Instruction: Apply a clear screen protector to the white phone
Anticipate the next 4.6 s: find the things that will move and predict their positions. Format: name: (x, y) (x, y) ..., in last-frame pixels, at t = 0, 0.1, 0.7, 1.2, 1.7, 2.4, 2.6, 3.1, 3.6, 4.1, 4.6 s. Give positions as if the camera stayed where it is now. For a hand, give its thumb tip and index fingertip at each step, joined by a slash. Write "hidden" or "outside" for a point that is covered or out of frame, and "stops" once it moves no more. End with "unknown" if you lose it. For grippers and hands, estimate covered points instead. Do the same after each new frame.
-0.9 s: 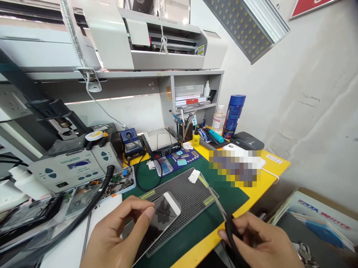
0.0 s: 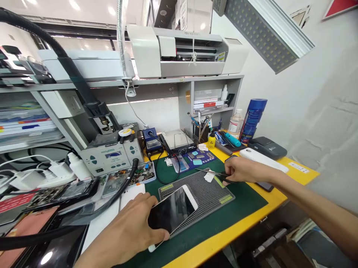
white smartphone: (171, 214) (171, 215) (172, 197) (161, 167) (169, 167) (168, 170) (166, 170) (168, 162) (168, 168) (164, 176) (164, 170)
clear screen protector: (171, 214) (171, 215) (172, 197) (161, 167) (169, 167) (168, 170) (166, 170) (168, 162) (168, 168) (164, 176) (164, 170)
left hand: (164, 229)/(159, 214) (164, 221)/(157, 218) (162, 190)/(157, 204) (146, 166)/(149, 170) (185, 166)/(184, 167) (152, 160)/(163, 172) (148, 162)/(165, 176) (177, 174)/(175, 173) (154, 164)/(173, 183) (131, 160)/(158, 183) (169, 175)/(169, 180)
right hand: (225, 182)/(233, 178) (226, 181)/(233, 178) (216, 169)/(211, 168) (174, 170)/(175, 168) (184, 171)/(182, 172) (179, 175)/(180, 175) (178, 174)/(179, 175) (178, 170)/(180, 175) (177, 177)/(183, 177) (177, 183)/(183, 183) (174, 181)/(177, 181)

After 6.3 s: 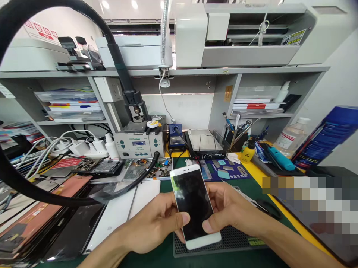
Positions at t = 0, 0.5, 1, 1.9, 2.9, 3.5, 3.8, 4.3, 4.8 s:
white smartphone: (194, 205) (196, 211) (200, 215) (195, 199) (196, 193) stops
clear screen protector: (195, 207) (196, 214) (201, 218) (195, 201) (196, 196) stops
left hand: (199, 222)/(203, 217) (201, 226)/(207, 220) (202, 228)/(203, 231) (191, 205)/(183, 214) (193, 199)/(195, 205) (196, 203)/(198, 205) (195, 204)/(196, 207) (195, 202)/(198, 205) (193, 201)/(187, 211)
right hand: (206, 235)/(199, 207) (201, 214)/(205, 223) (201, 191)/(208, 222) (200, 185)/(206, 211) (202, 182)/(210, 201) (203, 185)/(211, 201) (202, 184)/(211, 202) (202, 183)/(211, 202) (200, 182)/(211, 203)

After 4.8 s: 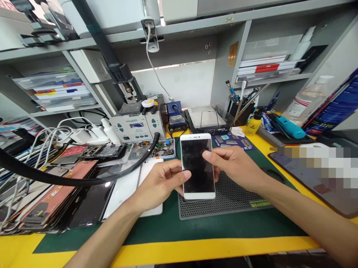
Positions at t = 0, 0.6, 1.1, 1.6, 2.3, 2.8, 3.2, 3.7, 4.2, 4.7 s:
white smartphone: (197, 165) (198, 164) (198, 165) (198, 165) (198, 165) (198, 165) (198, 164) (198, 165) (198, 166) (186, 155)
clear screen protector: (197, 167) (198, 167) (198, 167) (198, 167) (198, 167) (198, 167) (198, 167) (198, 167) (198, 168) (187, 156)
left hand: (195, 173)/(190, 183) (195, 174)/(194, 175) (195, 173)/(194, 175) (195, 173)/(194, 175) (194, 173)/(192, 177) (193, 172)/(185, 180) (193, 173)/(187, 179) (194, 174)/(191, 178) (192, 174)/(187, 180) (196, 168)/(194, 158)
right hand: (201, 155)/(214, 174) (203, 154)/(210, 172) (203, 154)/(211, 172) (203, 154)/(210, 171) (203, 154)/(209, 172) (202, 154)/(210, 171) (202, 155)/(210, 172) (202, 155)/(210, 172) (202, 154)/(210, 171) (212, 138)/(200, 159)

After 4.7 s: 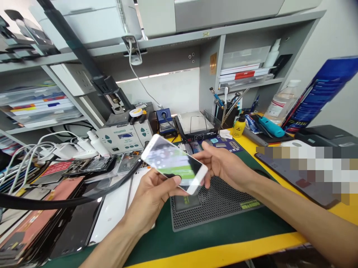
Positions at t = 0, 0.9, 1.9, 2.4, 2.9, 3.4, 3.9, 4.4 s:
white smartphone: (175, 164) (153, 162) (169, 160) (184, 168) (188, 174) (183, 176) (177, 170) (173, 177)
clear screen protector: (176, 165) (155, 162) (169, 160) (184, 168) (188, 174) (183, 175) (183, 167) (205, 167)
left hand: (184, 177)/(183, 166) (172, 170)/(171, 171) (157, 164)/(167, 162) (183, 175)/(185, 167) (188, 177)/(190, 166) (173, 165)/(198, 174) (166, 162)/(191, 168) (167, 166)/(180, 163)
right hand: (198, 145)/(188, 166) (187, 180)/(186, 184) (195, 152)/(197, 158) (200, 149)/(193, 140) (202, 147)/(195, 140) (201, 152)/(194, 144) (214, 148)/(208, 142) (204, 156)/(199, 146)

